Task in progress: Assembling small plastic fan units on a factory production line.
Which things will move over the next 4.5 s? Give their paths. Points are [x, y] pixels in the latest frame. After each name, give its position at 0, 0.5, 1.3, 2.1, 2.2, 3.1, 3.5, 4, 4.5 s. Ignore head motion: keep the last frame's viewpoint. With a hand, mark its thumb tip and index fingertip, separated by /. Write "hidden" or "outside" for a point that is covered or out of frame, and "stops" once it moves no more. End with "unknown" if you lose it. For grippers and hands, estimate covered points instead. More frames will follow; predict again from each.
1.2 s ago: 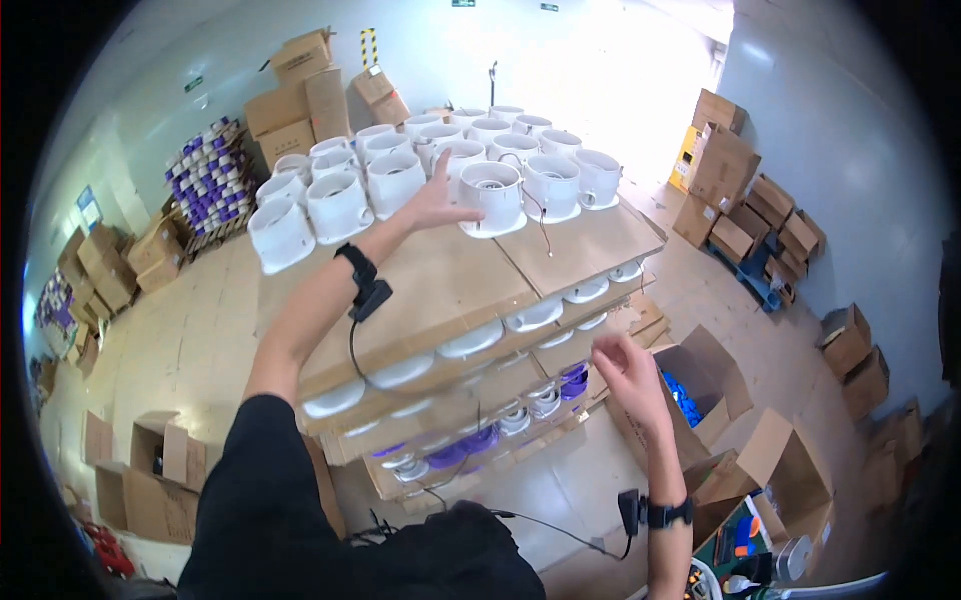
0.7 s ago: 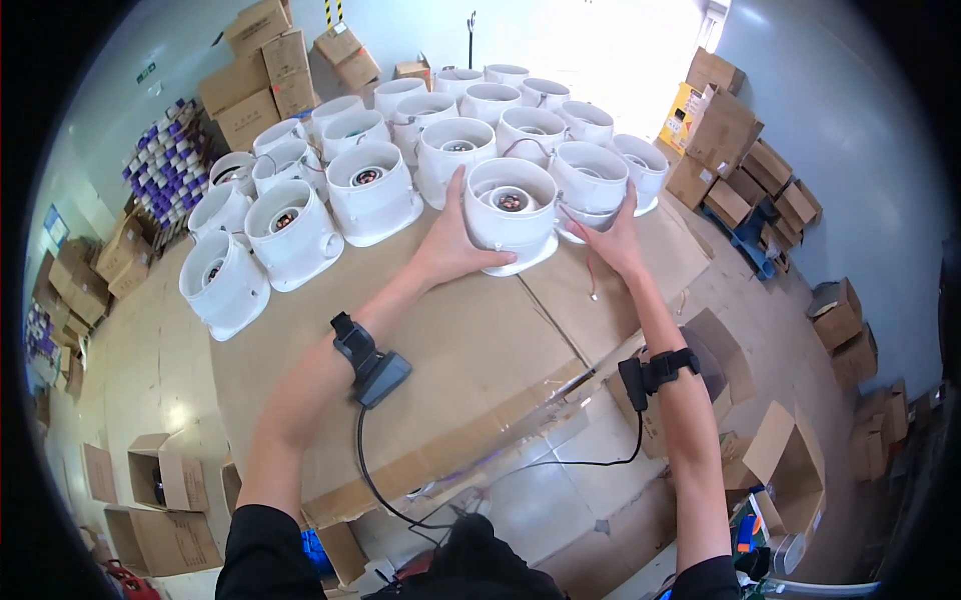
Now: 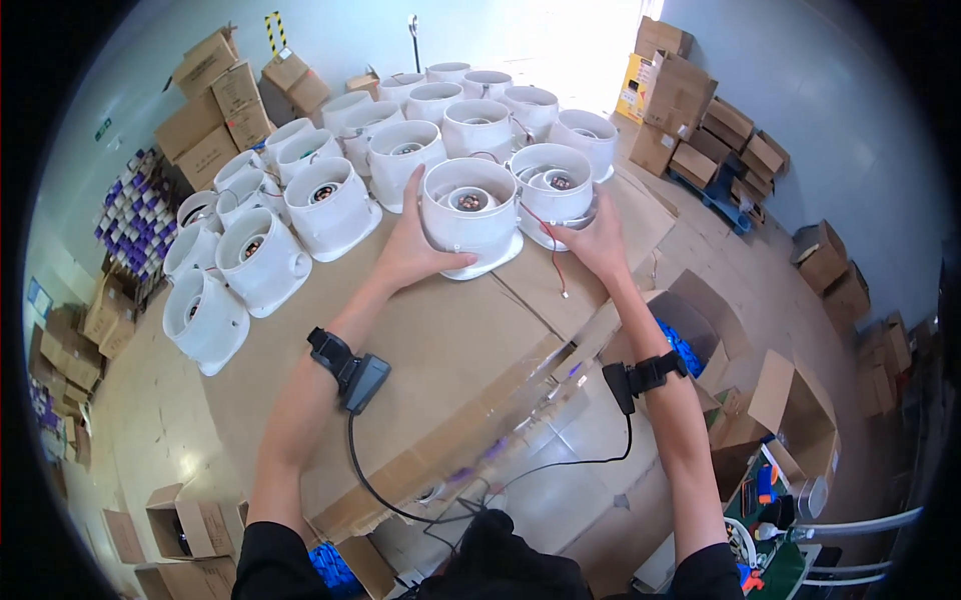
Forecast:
white plastic fan housing: [471, 214] [491, 222] [768, 500] outside outside outside stops
white plastic fan housing: [553, 193] [590, 216] [809, 542] outside outside outside stops
left hand: [475, 260]/[421, 165] [491, 272]/[445, 162] [722, 536]/[787, 423] outside outside outside/[653, 599] [702, 411]/[703, 377] [488, 149]/[456, 97] [483, 159]/[471, 92]
right hand: [546, 228]/[594, 180] [576, 260]/[629, 210] [761, 549]/[812, 553] outside outside outside [697, 589]/[694, 585] [639, 274]/[658, 237] [577, 188]/[619, 139]

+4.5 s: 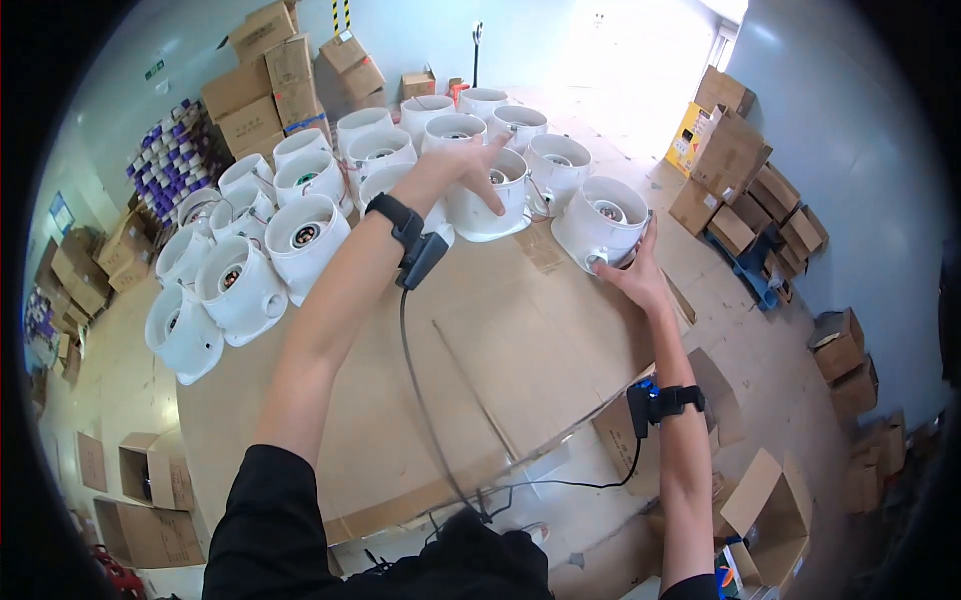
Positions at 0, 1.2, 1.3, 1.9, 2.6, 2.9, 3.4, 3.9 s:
white plastic fan housing: [490, 193] [505, 301] [507, 301] [489, 304] outside outside outside outside
white plastic fan housing: [604, 222] [612, 342] [613, 341] [600, 360] outside outside outside outside
left hand: [496, 212]/[500, 129] [464, 353]/[470, 234] [467, 354]/[475, 235] [489, 319]/[480, 268] outside outside outside outside
right hand: [594, 265]/[656, 214] [631, 390]/[648, 353] [630, 391]/[645, 356] [609, 387]/[630, 355] outside outside outside outside

